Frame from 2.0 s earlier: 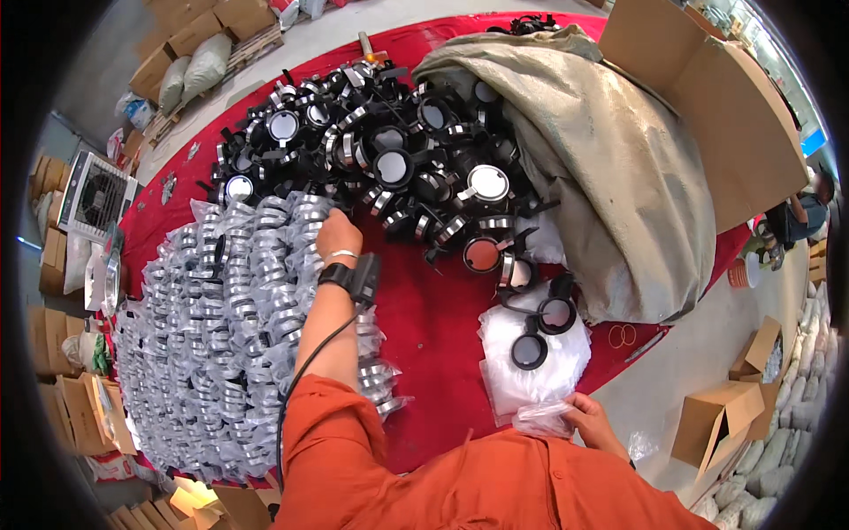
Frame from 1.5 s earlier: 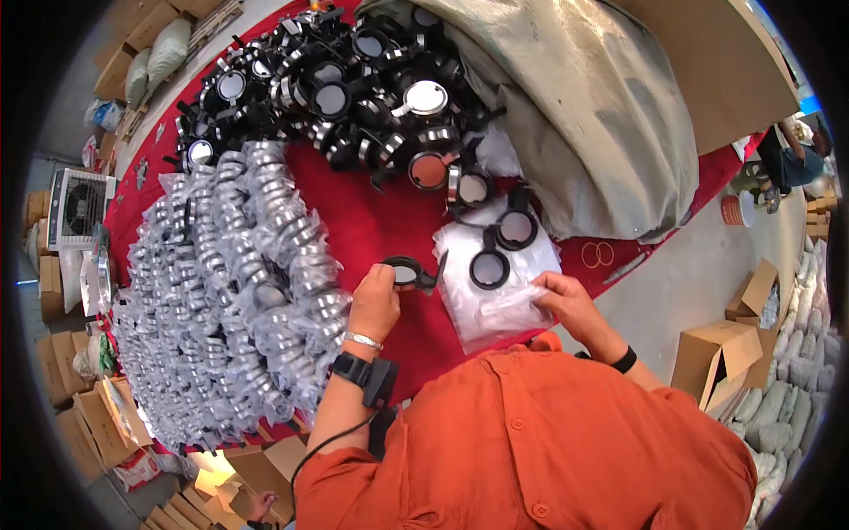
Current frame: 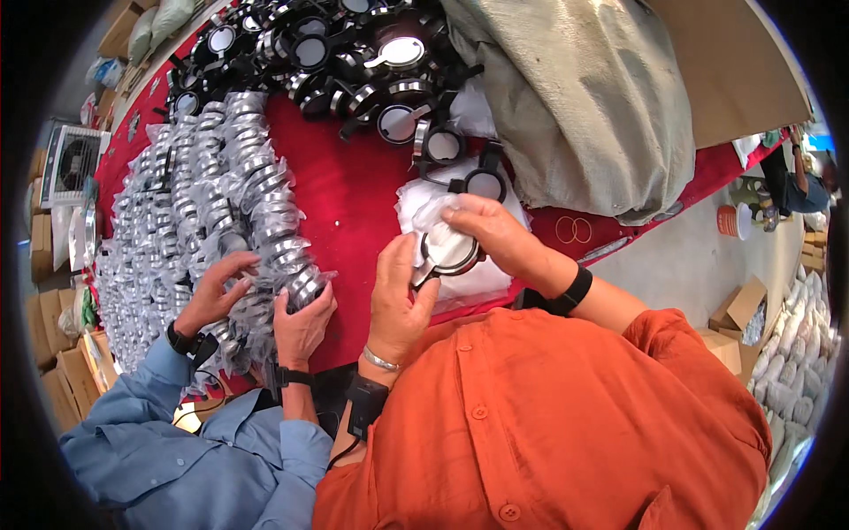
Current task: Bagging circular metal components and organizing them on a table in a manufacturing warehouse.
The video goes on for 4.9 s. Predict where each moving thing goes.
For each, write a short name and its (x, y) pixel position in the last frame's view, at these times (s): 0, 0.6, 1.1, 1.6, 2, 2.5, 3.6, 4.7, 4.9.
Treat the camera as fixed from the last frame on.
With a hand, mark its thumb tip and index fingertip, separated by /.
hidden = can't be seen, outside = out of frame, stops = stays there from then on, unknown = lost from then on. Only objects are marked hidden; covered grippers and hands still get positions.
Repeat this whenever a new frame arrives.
round steel and black lid: (448, 248) (480, 238) (472, 233) (465, 240) (499, 235) (480, 242) (428, 246) (345, 182) (345, 182)
clear plastic bag: (438, 215) (462, 215) (478, 215) (468, 239) (478, 258) (448, 260) (426, 253) (344, 196) (344, 196)
round steel and black lid: (421, 142) (421, 142) (421, 142) (421, 142) (421, 142) (421, 142) (428, 125) (384, 154) (384, 154)
left hand: (433, 280)/(408, 237) (458, 263)/(461, 241) (449, 254)/(440, 219) (440, 251)/(440, 234) (455, 252)/(442, 216) (400, 249)/(404, 252) (417, 255)/(410, 245) (379, 207)/(366, 193) (443, 243)/(442, 243)
right hand: (447, 213)/(437, 222) (484, 205)/(462, 210) (509, 214)/(507, 208) (476, 294)/(479, 284) (505, 246)/(496, 226) (494, 241)/(486, 229) (423, 155)/(417, 142) (487, 263)/(489, 257) (491, 256)/(489, 253)

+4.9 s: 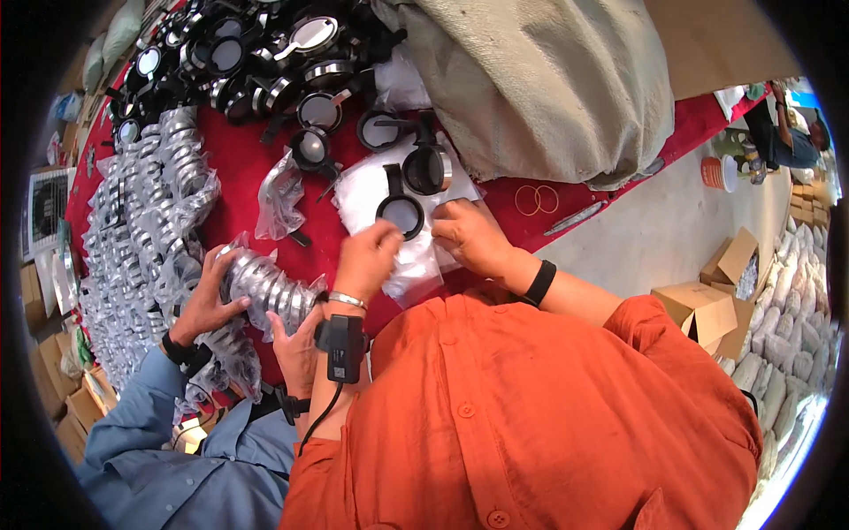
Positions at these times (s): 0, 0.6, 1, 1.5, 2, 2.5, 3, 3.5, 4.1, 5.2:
round steel and black lid: (276, 183) (276, 183) (276, 183) (276, 183) (276, 183) (276, 183) (276, 183) (276, 183) (276, 183) (204, 207)
clear plastic bag: (279, 199) (279, 199) (279, 199) (279, 199) (279, 199) (279, 199) (279, 199) (279, 199) (279, 199) (205, 209)
clear plastic bag: hidden hidden (439, 254) (439, 264) (435, 265) (450, 266) (446, 292) (439, 274) (403, 258) (383, 250)
round steel and black lid: (399, 216) (398, 182) stops
left hand: (388, 232)/(389, 232) (377, 201)/(388, 195) (395, 219)/(402, 223) (405, 236)/(411, 240) (396, 245)/(404, 248) (401, 247)/(408, 252) (435, 259)/(436, 271) (398, 253)/(406, 267) (367, 259)/(366, 262) (205, 226)/(198, 224)
right hand: (444, 239)/(442, 236) (458, 230)/(458, 225) (496, 232)/(494, 226) (477, 253)/(484, 253) (472, 243)/(465, 248) (488, 261)/(493, 267) (441, 292)/(458, 291) (448, 250)/(440, 252) (435, 249)/(434, 214) (403, 223)/(409, 227)

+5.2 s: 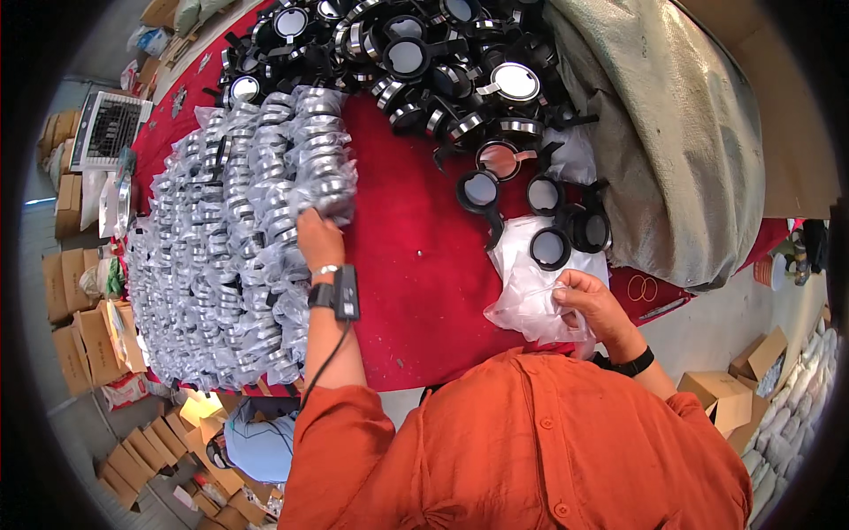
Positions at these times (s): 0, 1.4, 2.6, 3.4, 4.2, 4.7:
round steel and black lid: (479, 191) (516, 309) (577, 308) (574, 307) (353, 251) (367, 251)
clear plastic bag: (533, 307) (569, 290) (581, 313) (544, 321) (362, 262) (374, 263)
clear plastic bag: hidden hidden hidden hidden (569, 347) (577, 331)
left hand: (324, 219)/(316, 214) (484, 356)/(491, 269) (545, 318)/(543, 283) (485, 312)/(482, 313) (337, 261)/(329, 255) (476, 256)/(470, 237)
right hand: (558, 290)/(560, 294) (579, 279)/(569, 276) (552, 353)/(555, 347) (575, 310)/(580, 296) (549, 326)/(547, 317) (564, 299)/(559, 294)

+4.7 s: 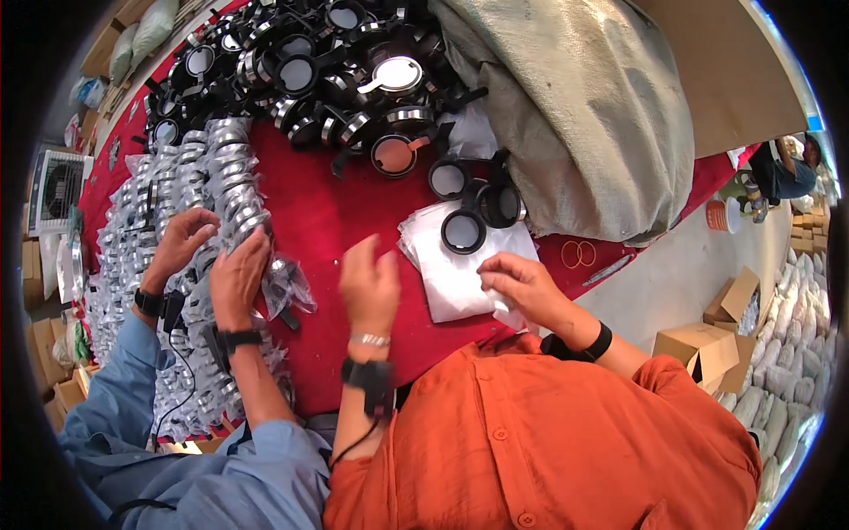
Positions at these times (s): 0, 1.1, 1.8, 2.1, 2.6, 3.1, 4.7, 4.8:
round steel and black lid: (393, 155) (393, 155) (393, 155) (393, 155) (398, 151) (374, 168) (503, 298) (500, 296)
clear plastic bag: (509, 310) (520, 249) (522, 267) (532, 237) (524, 276) (517, 276) (501, 271) (501, 274)
left hand: (386, 256)/(376, 238) (519, 269)/(495, 270) (504, 262)/(498, 273) (464, 263)/(454, 272) (429, 164)/(420, 133) (382, 213)/(370, 212) (456, 300)/(457, 283) (459, 297)/(460, 284)
right hand: (486, 280)/(482, 277) (516, 243)/(520, 266) (512, 251)/(503, 258) (550, 230)/(549, 242) (540, 266)/(542, 278) (535, 279)/(526, 278) (524, 250)/(513, 261) (522, 257)/(511, 267)

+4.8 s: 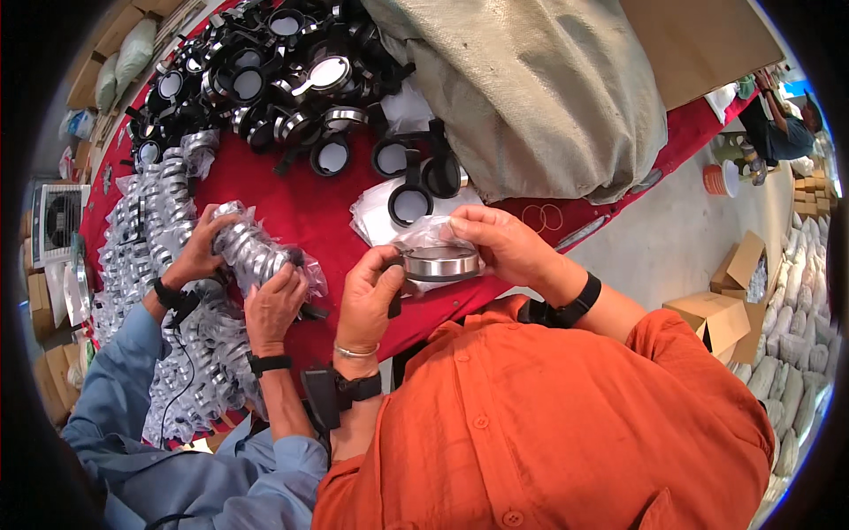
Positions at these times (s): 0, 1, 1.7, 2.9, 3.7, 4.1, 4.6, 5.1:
round steel and black lid: (440, 262) (386, 237) (339, 252) (201, 146) hidden hidden hidden hidden
clear plastic bag: (432, 238) (387, 258) (334, 275) (202, 158) hidden hidden hidden hidden
round steel and black lid: (330, 156) (330, 156) (330, 156) (340, 161) (337, 259) stops
round steel and black lid: hidden hidden hidden hidden (283, 273) (300, 257) stops
left hand: (398, 266)/(402, 254) (370, 269)/(363, 242) (320, 275)/(321, 275) (277, 224)/(274, 207) (275, 273)/(269, 265) (285, 268)/(280, 256) (373, 279)/(378, 273) (393, 275)/(396, 253)
right hand: (457, 220)/(450, 232) (397, 309)/(393, 300) (376, 246)/(368, 238) (349, 202)/(344, 187) (447, 441)/(380, 422) (463, 253)/(459, 243) (439, 252)/(442, 247) (467, 239)/(469, 219)

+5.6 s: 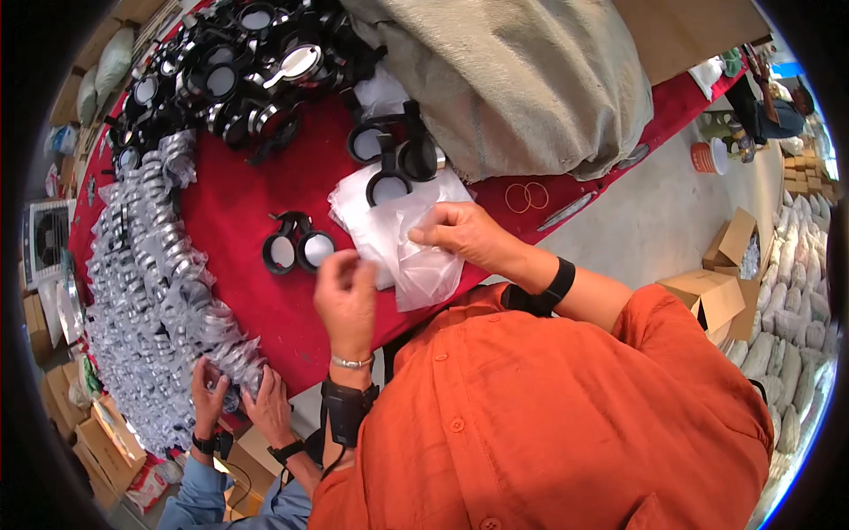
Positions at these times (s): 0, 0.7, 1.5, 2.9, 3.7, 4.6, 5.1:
round steel and black lid: (317, 250) (317, 250) (317, 250) (347, 274) (342, 305) (372, 271) (375, 278)
clear plastic bag: (414, 249) (398, 250) (391, 256) (401, 260) (395, 258) (385, 259) (390, 267)
left hand: (369, 262)/(360, 260) (363, 254)/(366, 259) (334, 257)/(339, 272) (329, 278)/(327, 250) (324, 301)/(325, 298) (349, 271)/(334, 265) (355, 278)/(343, 268)
right hand: (414, 237)/(418, 239) (433, 243)/(452, 228) (400, 227)/(416, 234) (401, 237)/(408, 242) (403, 233)/(404, 238) (400, 265)/(400, 256) (394, 260)/(395, 252)

